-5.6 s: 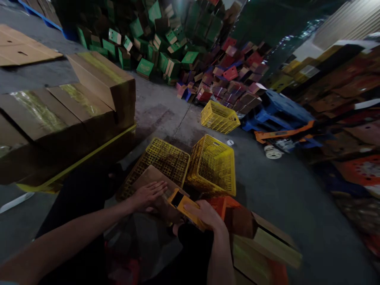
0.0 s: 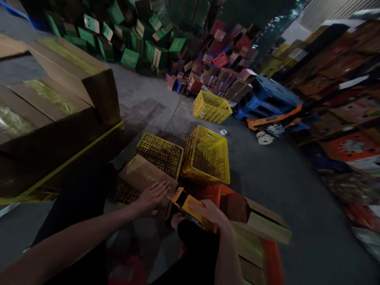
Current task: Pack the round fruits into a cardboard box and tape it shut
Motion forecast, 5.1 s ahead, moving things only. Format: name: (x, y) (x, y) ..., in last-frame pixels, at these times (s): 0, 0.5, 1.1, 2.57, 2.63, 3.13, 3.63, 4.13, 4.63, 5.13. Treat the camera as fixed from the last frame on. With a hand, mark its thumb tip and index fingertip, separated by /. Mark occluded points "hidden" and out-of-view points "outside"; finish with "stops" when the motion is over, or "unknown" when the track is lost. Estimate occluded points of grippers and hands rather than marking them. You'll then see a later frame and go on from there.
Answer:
small brown cardboard box: (146, 182) (147, 183) (148, 182) (149, 182) (149, 182) (150, 182) (150, 183) (153, 183) (153, 185) (163, 205)
yellow-orange tape dispenser: (190, 206) (191, 207) (195, 211) (198, 215) (198, 215) (200, 217) (194, 215) (191, 211) (193, 212) (213, 233)
left hand: (156, 211)/(170, 188) (160, 211)/(173, 190) (165, 216)/(173, 190) (168, 219)/(176, 194) (168, 220)/(176, 194) (169, 221)/(176, 194) (168, 207)/(174, 189) (139, 165)/(133, 158) (135, 164)/(133, 171) (147, 180)/(146, 191)
right hand: (191, 205)/(196, 213) (191, 207)/(196, 214) (195, 210)/(199, 218) (199, 216)/(202, 223) (200, 216)/(201, 223) (202, 219)/(205, 227) (191, 212)/(196, 218) (185, 206)/(191, 209) (187, 208)/(194, 215) (213, 231)/(224, 242)

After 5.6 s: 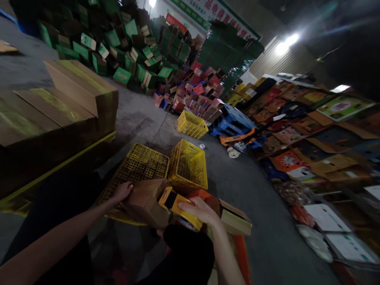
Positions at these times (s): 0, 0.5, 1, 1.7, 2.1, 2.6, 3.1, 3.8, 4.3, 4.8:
small brown cardboard box: (147, 203) (138, 199) (140, 194) (140, 198) (141, 196) (143, 194) (143, 195) (144, 196) (146, 194) (146, 193)
yellow-orange tape dispenser: (179, 207) (164, 191) (161, 183) (165, 189) (165, 189) (169, 191) (171, 193) (173, 196) stops
left hand: (137, 180)/(137, 182) (146, 176)/(150, 164) (142, 174)/(146, 166) (133, 205)/(144, 192) (135, 201)/(144, 191) (136, 202)/(145, 190) (137, 200)/(146, 190) (140, 208)/(147, 192) (140, 203)/(150, 189) (140, 201)/(149, 190)
right hand: (180, 204)/(185, 213) (162, 187)/(173, 196) (160, 181)/(174, 186) (163, 186)/(176, 192) (164, 187)/(177, 195) (167, 189)/(181, 193) (170, 190)/(182, 197) (172, 193)/(183, 201) stops

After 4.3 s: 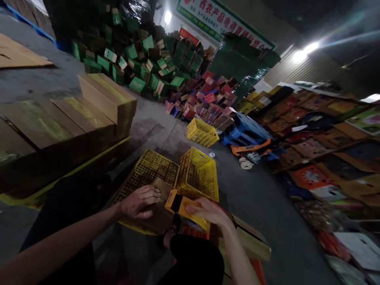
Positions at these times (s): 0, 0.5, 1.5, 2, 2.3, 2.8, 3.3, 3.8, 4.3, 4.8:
yellow-orange tape dispenser: (186, 208) (188, 208) (191, 214) (191, 214) (192, 215) (196, 219) (194, 220) (197, 220) (200, 226) (198, 225)
left hand: (152, 214)/(162, 201) (151, 212)/(162, 201) (159, 236)/(170, 203) (160, 230)/(172, 202) (160, 230)/(171, 202) (158, 236)/(172, 207) (163, 231)/(178, 205) (162, 231)/(177, 204) (162, 232)/(177, 208) (165, 228)/(182, 210)
right hand: (186, 207)/(196, 216) (187, 208)/(198, 216) (190, 210)/(202, 219) (192, 212)/(200, 221) (194, 214)/(204, 222) (196, 217)/(207, 224) (195, 218)/(204, 226) (198, 220)/(206, 227) (203, 224)/(209, 232) (200, 225)/(206, 232)

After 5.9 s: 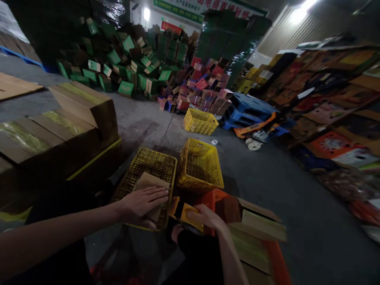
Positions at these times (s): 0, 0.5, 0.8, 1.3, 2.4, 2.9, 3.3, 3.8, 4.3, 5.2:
small brown cardboard box: (148, 198) (148, 198) (145, 200) (144, 201) stops
yellow-orange tape dispenser: (186, 215) (182, 213) (180, 214) (171, 203) (151, 193) (151, 194) (154, 196) (155, 197) stops
left hand: (154, 227)/(169, 196) (142, 186)/(138, 170) (139, 183)/(143, 186) (132, 181)/(141, 190) (128, 205)/(137, 189) (128, 206)/(137, 189) (127, 203)/(137, 190) (132, 206)/(141, 191) (130, 203)/(141, 191) (133, 203)/(143, 192)
right hand: (186, 213)/(190, 219) (179, 211)/(186, 217) (176, 211)/(185, 217) (169, 202)/(179, 211) (146, 192)/(158, 197) (148, 193)/(160, 199) (151, 195)/(162, 200) (152, 197)/(162, 201) (152, 196)/(163, 203) (154, 198)/(164, 205)

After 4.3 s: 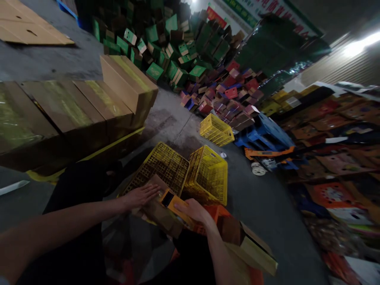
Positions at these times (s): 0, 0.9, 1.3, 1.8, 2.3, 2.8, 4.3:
yellow-orange tape dispenser: (177, 206) (177, 208) (180, 211) (180, 211) (183, 215) (184, 215) hidden
left hand: (148, 201)/(161, 193) (149, 201)/(163, 194) (148, 203)/(162, 195) (152, 209)/(165, 198) (149, 210)/(165, 198) (153, 211)/(168, 202) (155, 221)/(171, 206)
right hand: (174, 204)/(183, 214) (175, 207)/(183, 216) (179, 209)/(188, 218) (177, 209)/(187, 218) (183, 214)/(192, 224) (182, 213)/(191, 223) unknown

